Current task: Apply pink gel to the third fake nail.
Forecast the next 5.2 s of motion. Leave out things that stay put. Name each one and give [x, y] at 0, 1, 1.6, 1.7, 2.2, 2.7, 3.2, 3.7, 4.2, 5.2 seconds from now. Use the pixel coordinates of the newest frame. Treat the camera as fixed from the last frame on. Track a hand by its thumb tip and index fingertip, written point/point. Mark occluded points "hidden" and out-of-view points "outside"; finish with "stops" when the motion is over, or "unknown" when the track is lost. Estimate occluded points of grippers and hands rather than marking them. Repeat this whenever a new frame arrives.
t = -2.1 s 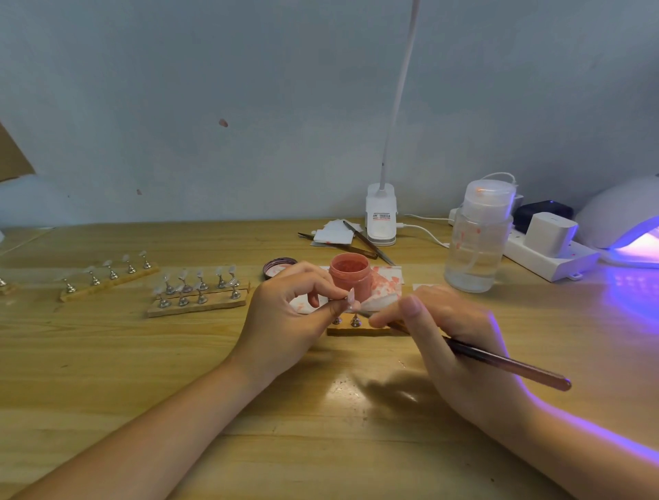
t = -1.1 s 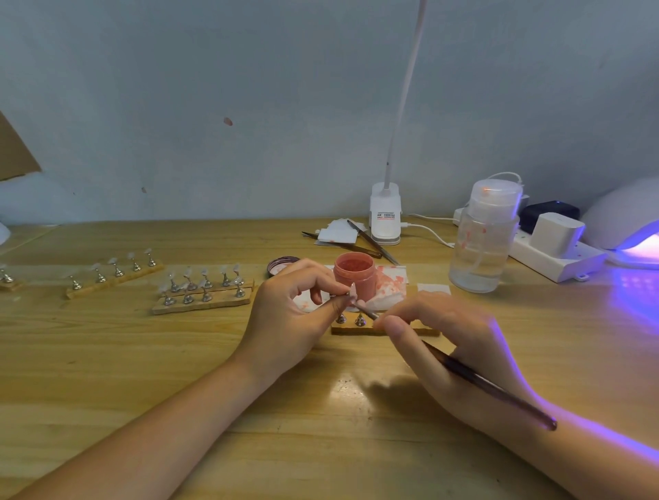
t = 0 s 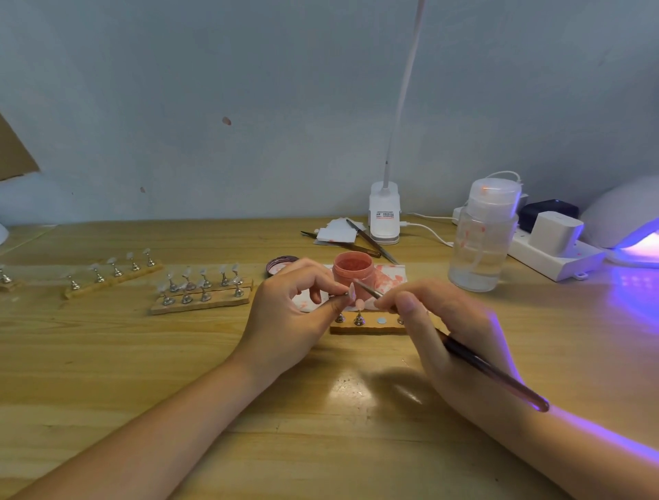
brown-handled nail brush: [451, 344] [471, 351] [465, 350] [475, 357] [461, 341] [468, 352] [463, 342] [480, 344] [481, 346] [464, 351]
left hand: [351, 298]/[350, 292] [352, 298]/[351, 293] [351, 298]/[352, 292] [356, 297]/[355, 288] [358, 293]/[363, 266] [353, 295]/[365, 280] [354, 298]/[365, 279] [355, 296]/[364, 274] [354, 299]/[366, 286] [357, 300]/[367, 287]
right hand: [404, 291]/[376, 304] [412, 289]/[378, 319] [403, 294]/[374, 321] [417, 290]/[380, 325] [401, 280]/[377, 292] [404, 296]/[380, 314] [407, 286]/[380, 302] [425, 281]/[387, 308] [425, 283]/[391, 317] [415, 289]/[386, 307]

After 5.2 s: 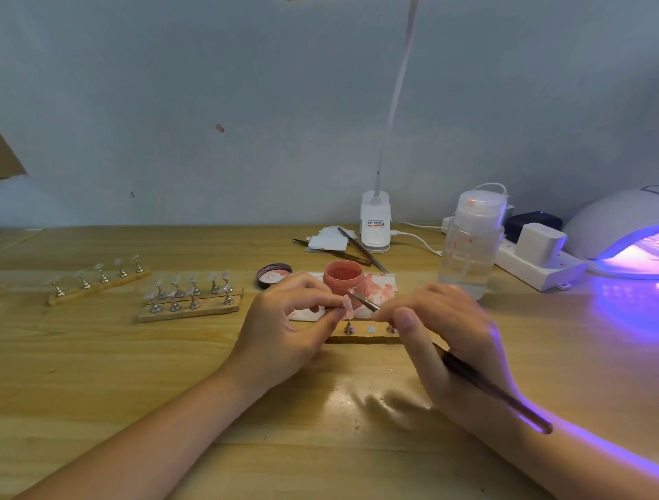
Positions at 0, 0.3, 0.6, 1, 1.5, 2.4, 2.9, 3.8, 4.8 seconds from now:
brown-handled nail brush: [450, 361] [469, 358] [460, 354] [452, 355] [466, 363] [439, 364] [441, 356] [466, 350] [415, 321]
fake nail on a metal stand: [346, 306] [345, 306] [341, 309] [344, 309] [343, 309] [337, 301] [338, 304] [339, 308] [372, 313]
left hand: [347, 309]/[357, 296] [343, 308]/[352, 295] [350, 307]/[350, 302] [351, 309]/[350, 304] [347, 308]/[348, 302] [347, 307]/[348, 298] [343, 309]/[350, 302] [345, 311]/[351, 303] [369, 336]/[348, 292]
right hand: [403, 300]/[375, 316] [430, 292]/[386, 325] [421, 293]/[380, 318] [410, 297]/[374, 321] [417, 297]/[376, 333] [379, 321]/[369, 312] [399, 303]/[367, 321] [451, 286]/[394, 283] [362, 317]/[378, 295]

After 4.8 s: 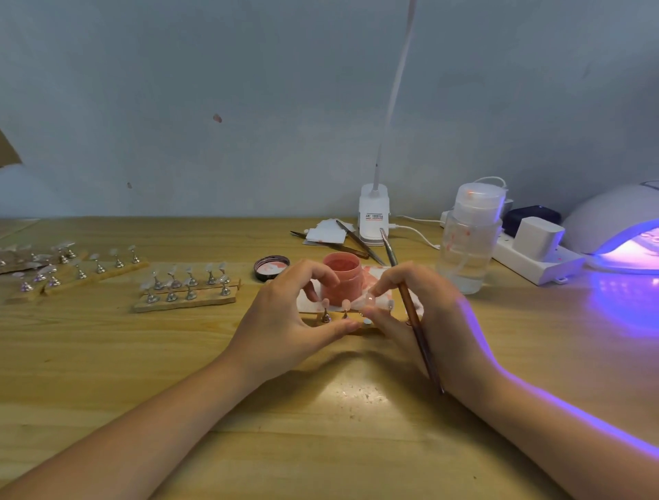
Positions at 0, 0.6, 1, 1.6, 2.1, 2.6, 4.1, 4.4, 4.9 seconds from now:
brown-handled nail brush: [412, 312] [412, 312] [428, 315] [427, 322] [414, 331] [460, 286] [401, 208] [411, 208] [453, 273]
fake nail on a metal stand: [386, 315] [386, 315] [391, 311] [396, 299] [369, 305] [335, 280] [321, 268] [321, 267] [328, 275]
left hand: [365, 327]/[345, 283] [355, 326]/[338, 292] [354, 326]/[336, 291] [370, 319]/[336, 288] [365, 320]/[355, 305] [335, 292]/[340, 275] [328, 282]/[336, 269] [328, 282]/[339, 268] [329, 288]/[342, 270]
right hand: [359, 308]/[375, 287] [361, 314]/[376, 289] [380, 312]/[393, 296] [375, 308]/[386, 290] [342, 330]/[364, 293] [422, 257]/[385, 240] [362, 191]/[377, 220] [378, 189]/[389, 217] [419, 245]/[397, 228]

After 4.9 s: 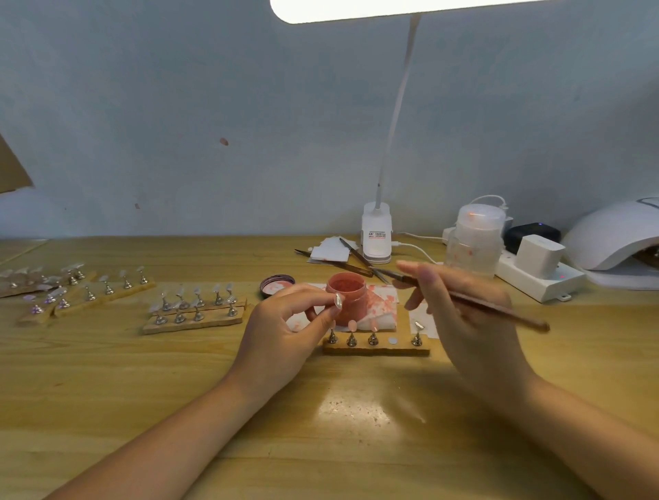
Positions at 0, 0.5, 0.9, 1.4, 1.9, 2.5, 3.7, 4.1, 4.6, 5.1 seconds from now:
brown-handled nail brush: [457, 297] [444, 363] [460, 365] [457, 363] [456, 361] [466, 365] [458, 361] [449, 360] [450, 356] [460, 358]
fake nail on a metal stand: [337, 302] [345, 308] [346, 311] [347, 313] [348, 314] [350, 314] [346, 315] stops
left hand: [335, 309]/[348, 293] [340, 317]/[354, 297] [341, 316]/[354, 300] [340, 318]/[356, 299] [340, 318]/[356, 302] [344, 320]/[359, 301] [348, 322]/[352, 308] stops
right hand: [423, 270]/[402, 252] [396, 306]/[366, 319] [413, 305]/[375, 328] [413, 303]/[375, 329] [413, 303]/[374, 329] [418, 302]/[379, 330] [393, 310]/[377, 309] [394, 307]/[364, 323] [396, 302]/[365, 321] [401, 300]/[367, 321]

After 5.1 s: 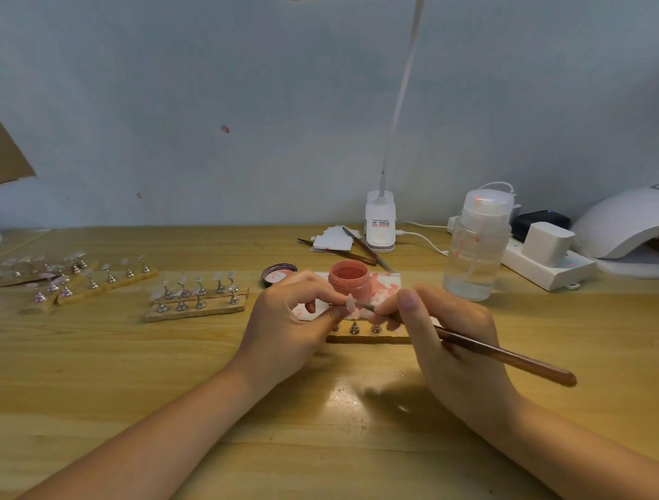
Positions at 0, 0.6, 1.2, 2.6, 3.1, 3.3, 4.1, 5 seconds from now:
brown-handled nail brush: [466, 343] [453, 337] [459, 336] [470, 335] [459, 334] [475, 335] [472, 328] [454, 339]
left hand: [352, 308]/[355, 299] [351, 311]/[353, 304] [350, 312]/[352, 308] [349, 306]/[360, 286] [347, 306]/[361, 286] [347, 306]/[359, 285] [346, 309]/[356, 293] [347, 307]/[353, 293]
right hand: [405, 283]/[370, 307] [397, 286]/[365, 306] [394, 287]/[368, 311] [409, 288]/[373, 313] [398, 283]/[373, 306] [414, 279]/[380, 310] [422, 282]/[381, 313] [387, 295]/[367, 303]

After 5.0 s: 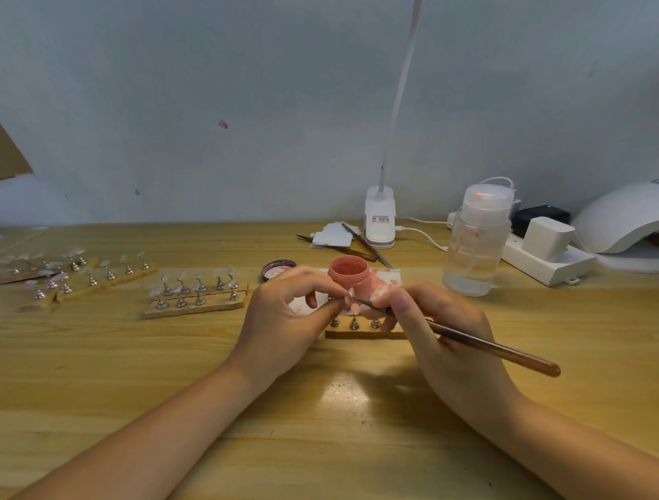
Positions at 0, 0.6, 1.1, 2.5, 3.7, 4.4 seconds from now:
brown-handled nail brush: [454, 334] [461, 330] [454, 331] [472, 332] [430, 327] [450, 318]
fake nail on a metal stand: [348, 298] [351, 299] [349, 298] [351, 295] [369, 307] [397, 316]
left hand: [347, 303]/[353, 289] [348, 306]/[354, 293] [348, 305]/[353, 292] [346, 301]/[359, 279] [375, 324]/[374, 289] [364, 329]/[351, 289]
right hand: [386, 290]/[367, 299] [392, 289]/[368, 302] [385, 286]/[369, 303] [408, 286]/[375, 310] [362, 315]/[375, 289] [390, 313]/[397, 295]

